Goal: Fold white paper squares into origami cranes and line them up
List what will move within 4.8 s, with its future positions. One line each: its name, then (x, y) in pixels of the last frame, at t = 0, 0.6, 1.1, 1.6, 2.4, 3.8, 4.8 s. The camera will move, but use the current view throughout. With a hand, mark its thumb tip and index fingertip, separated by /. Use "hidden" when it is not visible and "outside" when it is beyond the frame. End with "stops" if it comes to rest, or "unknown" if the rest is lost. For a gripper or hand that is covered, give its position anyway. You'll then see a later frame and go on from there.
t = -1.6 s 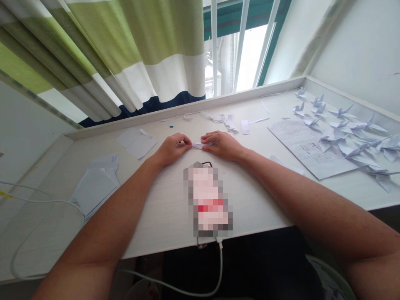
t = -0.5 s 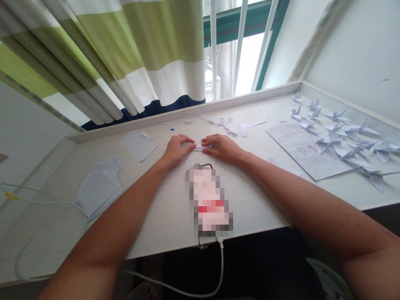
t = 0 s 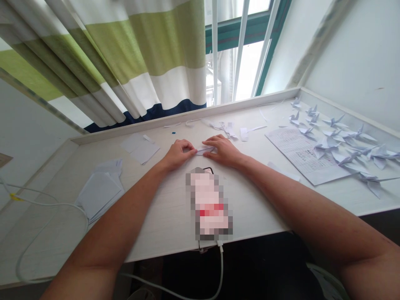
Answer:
partly folded white origami paper: (204, 151) (206, 146) (208, 138) (207, 142) (204, 148) stops
left hand: (197, 149)/(194, 152) (197, 139)/(193, 139) (209, 144)/(204, 146) (210, 146)/(204, 138) (210, 150)/(206, 150) (211, 147)/(206, 152) (212, 151)/(208, 154)
right hand: (203, 154)/(200, 144) (205, 150)/(210, 144) (202, 140)/(212, 144) (207, 137)/(207, 145) (207, 139)/(209, 142) (206, 140)/(211, 150) (206, 142)/(205, 147)

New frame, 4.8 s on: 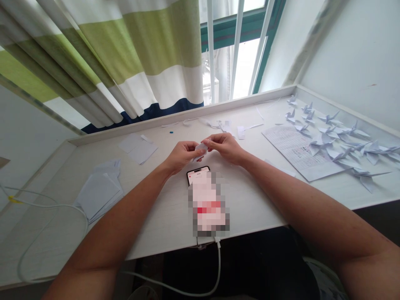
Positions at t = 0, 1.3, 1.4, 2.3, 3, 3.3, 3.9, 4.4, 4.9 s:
partly folded white origami paper: (201, 149) (201, 148) (202, 148) (202, 147) (205, 141) (207, 139) (204, 136) (205, 138) (198, 142)
left hand: (208, 150)/(205, 153) (208, 150)/(206, 151) (208, 150)/(206, 151) (210, 149)/(206, 151) (210, 147)/(205, 151) (208, 143)/(208, 150) (204, 142)/(201, 149) (204, 141)/(200, 133) (204, 140)/(200, 140)
right hand: (202, 141)/(202, 146) (204, 137)/(205, 144) (204, 137)/(204, 143) (201, 137)/(205, 147) (202, 136)/(206, 145) (204, 133)/(208, 142) (206, 130)/(210, 132) (203, 138)/(204, 128) (202, 140)/(198, 139)

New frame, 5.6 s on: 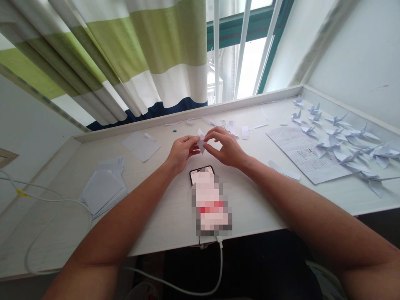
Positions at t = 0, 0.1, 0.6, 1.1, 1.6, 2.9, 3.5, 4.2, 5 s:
left hand: (202, 135)/(201, 139) (203, 136)/(201, 140) (204, 142)/(203, 139) (208, 145)/(204, 137) (210, 143)/(206, 143) (208, 137)/(207, 140) (209, 137)/(208, 140) (209, 138)/(206, 141) (210, 140)/(204, 144)
right hand: (204, 144)/(204, 144) (203, 144)/(207, 145) (207, 140)/(204, 137) (207, 140)/(206, 140) (205, 140)/(206, 139) (207, 142)/(208, 137) stops

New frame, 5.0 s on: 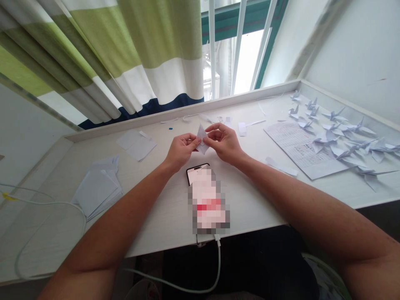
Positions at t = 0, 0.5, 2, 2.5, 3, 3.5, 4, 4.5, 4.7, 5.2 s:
left hand: (206, 137)/(201, 142) (206, 136)/(202, 141) (200, 142)/(200, 137) (198, 140)/(200, 135) (198, 142)/(198, 136) (199, 145)/(200, 138) (202, 144)/(202, 134) (204, 146)/(201, 131) (201, 137)/(197, 135) (206, 142)/(198, 136)
right hand: (201, 138)/(206, 132) (200, 138)/(206, 129) (203, 147)/(200, 150) (205, 141)/(195, 143) (204, 142)/(202, 144) (203, 145)/(203, 148) (201, 146)/(202, 149) (203, 137)/(204, 140) (203, 137)/(202, 140) (204, 141)/(202, 129)

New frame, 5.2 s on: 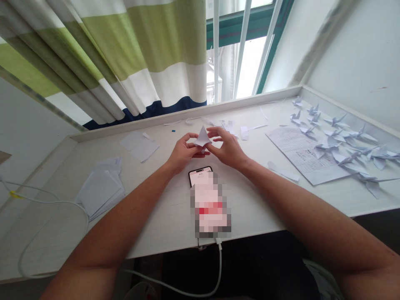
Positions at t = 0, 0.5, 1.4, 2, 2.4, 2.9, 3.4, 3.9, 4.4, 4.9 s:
partly folded white origami paper: (202, 138) (205, 144) (201, 147) (199, 150) stops
left hand: (209, 145)/(201, 139) (208, 142)/(206, 142) (201, 144)/(199, 146) (197, 146)/(197, 151) (195, 148)/(199, 150) (199, 154)/(197, 154) stops
right hand: (207, 144)/(205, 132) (204, 141)/(206, 135) (205, 145)/(201, 143) (204, 157)/(197, 155) (203, 155)/(199, 157) (206, 153)/(203, 156) (208, 150)/(206, 154) (210, 149)/(206, 151) (207, 153)/(200, 153) (204, 152)/(201, 154)

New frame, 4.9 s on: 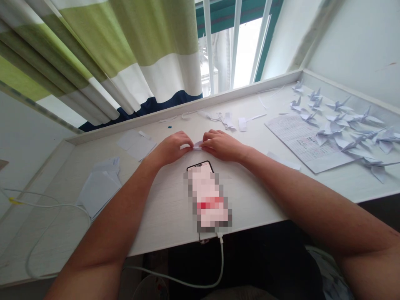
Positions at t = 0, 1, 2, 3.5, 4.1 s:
left hand: (193, 148)/(194, 150) (194, 149)/(192, 152) (201, 148)/(201, 147) stops

